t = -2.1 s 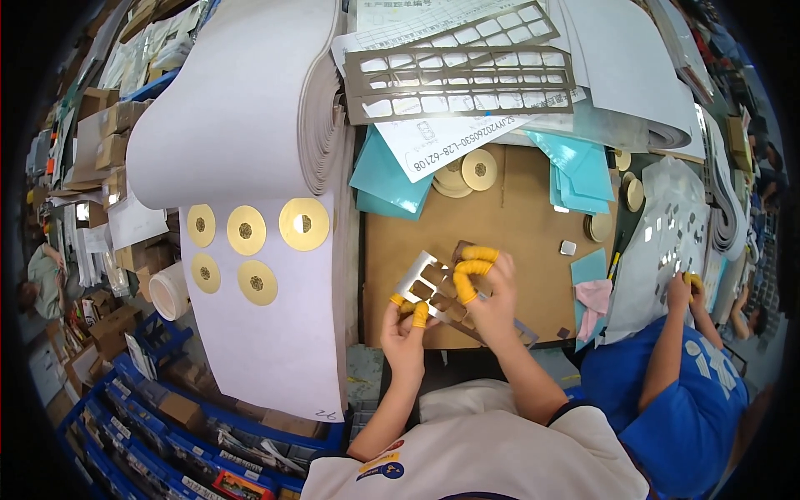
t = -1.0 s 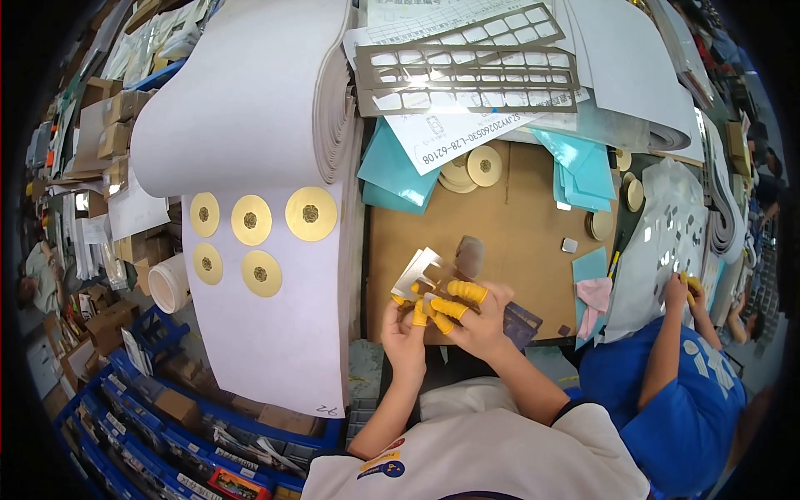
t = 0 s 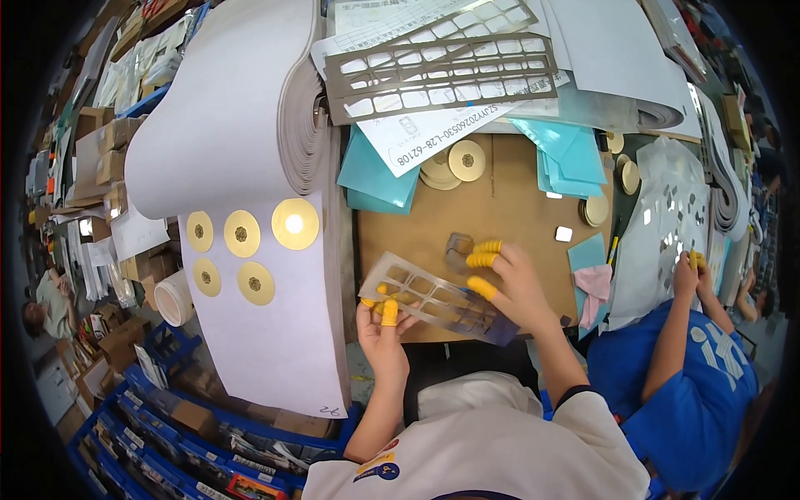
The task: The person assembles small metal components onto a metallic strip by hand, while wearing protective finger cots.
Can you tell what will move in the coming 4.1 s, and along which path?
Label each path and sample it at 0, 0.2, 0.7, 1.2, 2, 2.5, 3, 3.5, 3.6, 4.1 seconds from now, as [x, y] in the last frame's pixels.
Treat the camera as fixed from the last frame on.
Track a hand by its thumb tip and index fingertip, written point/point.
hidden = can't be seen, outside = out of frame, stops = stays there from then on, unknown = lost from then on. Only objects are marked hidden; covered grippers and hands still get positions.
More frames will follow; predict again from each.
perforated metal strip: [438, 300] [433, 294] [436, 283] [434, 285] [435, 287] [434, 287] [433, 291] [436, 283] [432, 283] [421, 287]
left hand: [390, 305]/[379, 289] [379, 300]/[370, 282] [467, 332]/[463, 316] [469, 332]/[461, 311] [469, 331]/[468, 312] [471, 328]/[470, 315] [474, 330]/[473, 314] [471, 326]/[467, 312] [466, 324]/[463, 312] [463, 332]/[461, 317]
right hand: [479, 282]/[484, 261] [496, 310]/[494, 292] [493, 306]/[484, 282] [501, 317]/[498, 300] [494, 321]/[502, 307] [499, 325]/[505, 315] [498, 319]/[505, 308] [493, 326]/[500, 318] [495, 317]/[503, 308] [476, 266]/[477, 253]

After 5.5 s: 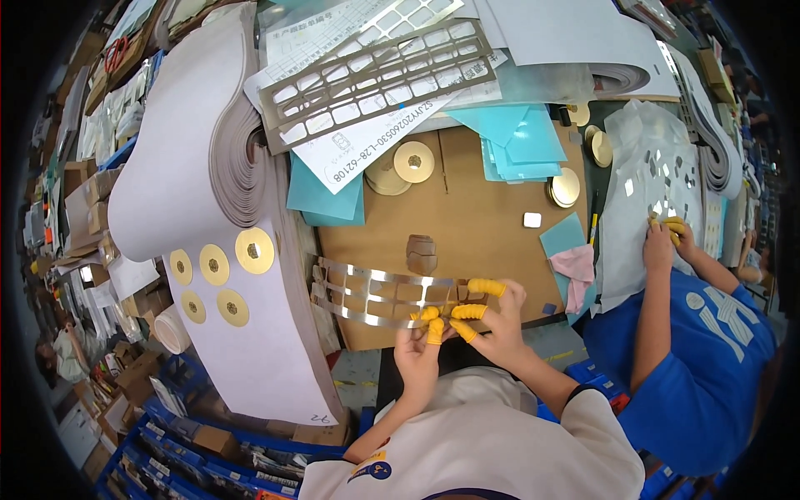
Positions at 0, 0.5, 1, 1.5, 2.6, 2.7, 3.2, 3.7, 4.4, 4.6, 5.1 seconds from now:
perforated metal strip: [398, 300] [388, 309] [394, 308] [404, 298] [402, 301] [405, 304] [401, 311] [390, 311] [376, 366] [389, 342] [372, 133]
left hand: [435, 327]/[425, 308] [431, 336]/[423, 320] [431, 332]/[426, 323] [447, 326]/[435, 309] [445, 326]/[431, 311] [446, 326]/[431, 312] [446, 329]/[430, 312] [439, 330]/[421, 315] [434, 366]/[410, 349] [440, 344]/[425, 329] [469, 189]/[456, 161]
right hand: [459, 322]/[466, 310] [451, 279]/[452, 265] [461, 278]/[465, 260] [478, 316]/[485, 282] [479, 317]/[482, 305] [481, 316]/[485, 304] [476, 311]/[481, 300] [471, 312]/[476, 302] [428, 271]/[428, 253] [471, 259]/[460, 240] [536, 116]/[529, 93]

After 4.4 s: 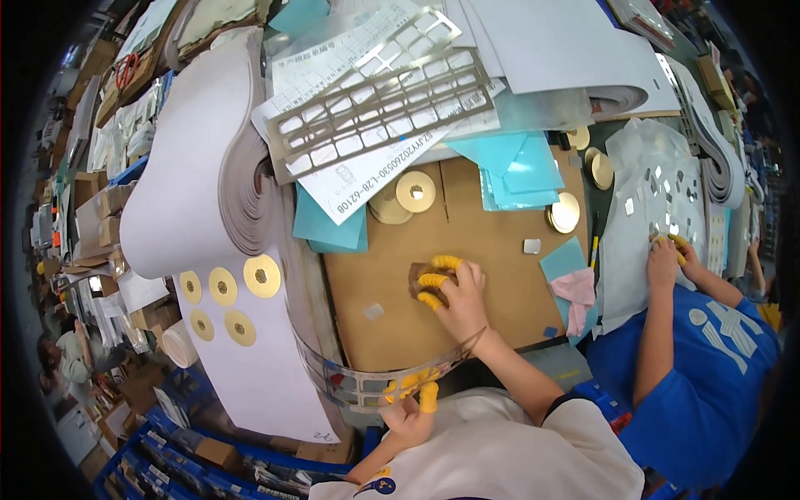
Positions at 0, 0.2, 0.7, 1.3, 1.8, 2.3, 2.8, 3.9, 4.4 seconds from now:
perforated metal strip: [378, 387] [389, 366] [375, 166] [382, 111] stops
left hand: [434, 389]/[410, 373] [439, 368]/[425, 354] [466, 222]/[454, 194] [373, 331]/[341, 308] [378, 330]/[351, 305] [383, 330]/[350, 312] [386, 332]/[351, 310] [400, 325]/[362, 308] [404, 327]/[370, 306]
right hand: [430, 297]/[430, 280] [470, 287]/[461, 268] [531, 147]/[526, 124] [432, 302]/[428, 266] [388, 318]/[380, 305] [390, 317]/[379, 304] [391, 316]/[379, 306] [397, 313]/[383, 307] [412, 307]/[393, 301]

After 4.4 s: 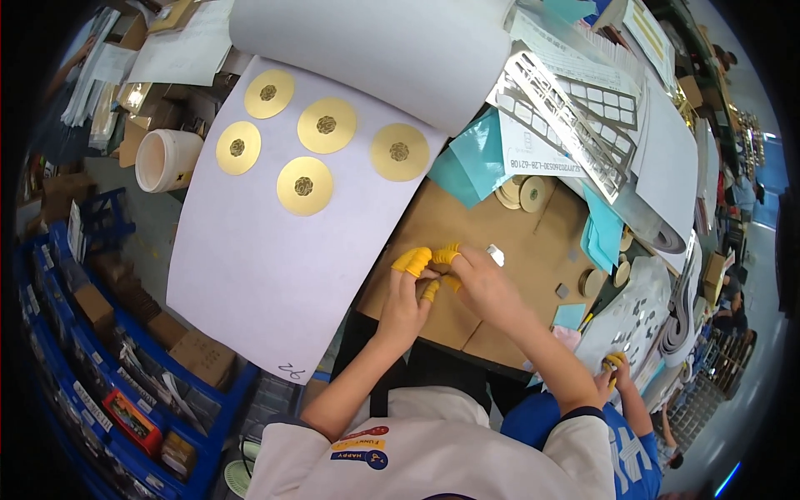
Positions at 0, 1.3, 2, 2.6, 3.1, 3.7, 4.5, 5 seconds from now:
bunch of small square metal pieces: [494, 256] [482, 267] [480, 268] [467, 278] [467, 284] [457, 286] [464, 284] [462, 283]
left hand: [430, 294]/[425, 256] [460, 283]/[471, 241] [455, 285]/[476, 246] [444, 297]/[459, 252] [455, 299]/[453, 259] [457, 295]/[451, 261] [455, 282]/[454, 262] [451, 280]/[452, 258]
right hand: [461, 280]/[453, 265] [480, 287]/[490, 261] [478, 290]/[486, 269] [467, 299]/[477, 283] [466, 301]/[476, 282] [459, 300]/[468, 288] stops

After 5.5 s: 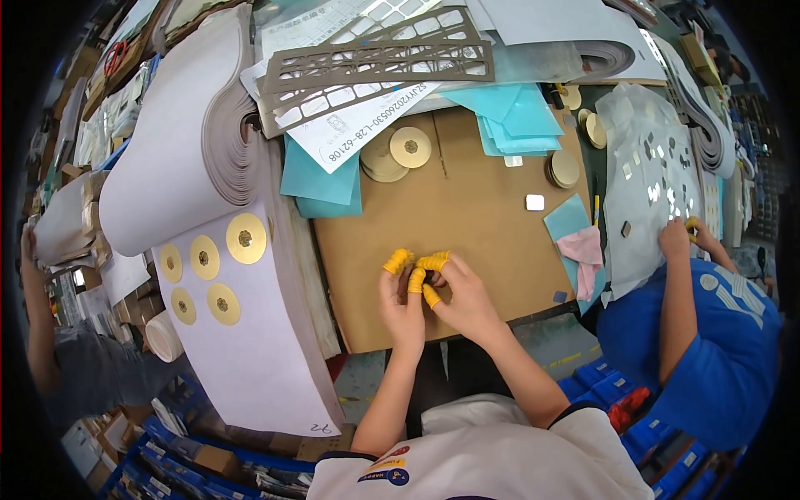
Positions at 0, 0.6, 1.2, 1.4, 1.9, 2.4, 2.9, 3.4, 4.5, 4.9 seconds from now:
perforated metal strip: [379, 66] [379, 66] [379, 66] [379, 66] [379, 66] [379, 66] [379, 66] [379, 66] [362, 82] [378, 77]
perforated metal strip: [368, 57] [368, 57] [368, 57] [368, 57] [368, 57] [368, 57] [368, 57] [368, 57] [356, 80] [372, 73]
bunch of small square metal pieces: [418, 271] [413, 281] [413, 276] [411, 275] [468, 251] [528, 206] [526, 208] [532, 204] stops
left hand: [417, 275]/[402, 253] [403, 284]/[380, 258] [403, 287]/[399, 263] [406, 288]/[396, 262] [457, 286]/[438, 254] [518, 230]/[515, 193] [518, 226]/[511, 192] [503, 218]/[492, 190] [408, 143]/[372, 120] [420, 124]/[384, 109]
right hand: [431, 291]/[431, 270] [430, 279]/[429, 266] [428, 285]/[426, 267] [428, 284]/[426, 268] [483, 258]/[480, 245] [547, 216]/[544, 201] [546, 218]/[545, 202] [548, 216]/[554, 193] [433, 91]/[424, 65] [430, 79]/[433, 67]

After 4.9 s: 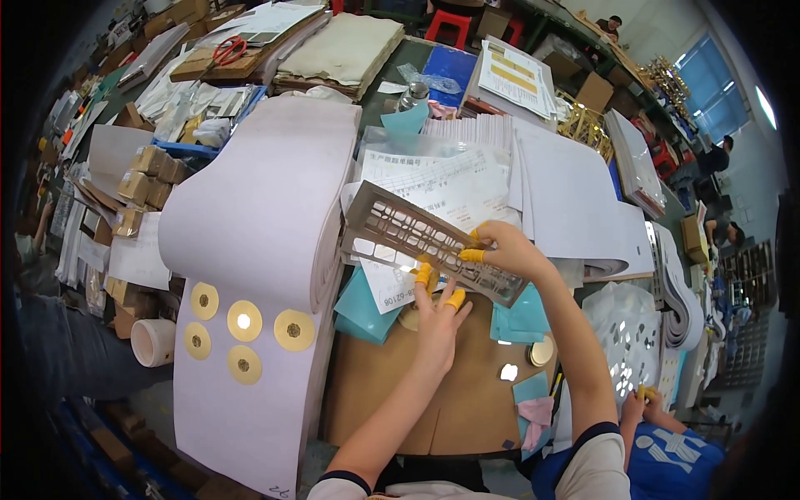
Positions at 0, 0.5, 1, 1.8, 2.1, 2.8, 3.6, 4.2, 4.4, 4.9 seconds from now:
perforated metal strip: [435, 242] [434, 237] [424, 237] [427, 266] [425, 284] [416, 349] [422, 340] [369, 198] [360, 218] [362, 222]
perforated metal strip: [432, 239] [435, 230] [428, 231] [434, 246] [426, 234] [425, 230] [443, 287] [403, 218] [425, 233] [425, 233]
perforated metal strip: [421, 259] [430, 258] [419, 256] [425, 262] [423, 280] [427, 313] [437, 300] [392, 218] [404, 238] [404, 238]
yellow and black utility knife: [557, 383] [557, 383] [557, 383] [557, 383] hidden hidden hidden [560, 375] [555, 378] [588, 383]
left hand: [454, 298]/[429, 270] [457, 296]/[436, 268] [458, 294]/[437, 271] [447, 299]/[445, 284] [441, 320]/[428, 303] [447, 366]/[437, 352] [466, 369]/[461, 351] [402, 230]/[365, 201] [380, 224]/[333, 194] [501, 417]/[509, 393]
right hand: [471, 259]/[476, 248] [510, 179]/[501, 167] [454, 263]/[462, 227] [469, 244]/[468, 217] [464, 248]/[464, 224] [463, 271]/[466, 244] [504, 320]/[500, 283] [559, 372]/[567, 363] [554, 376]/[562, 368] [579, 377]/[584, 368]

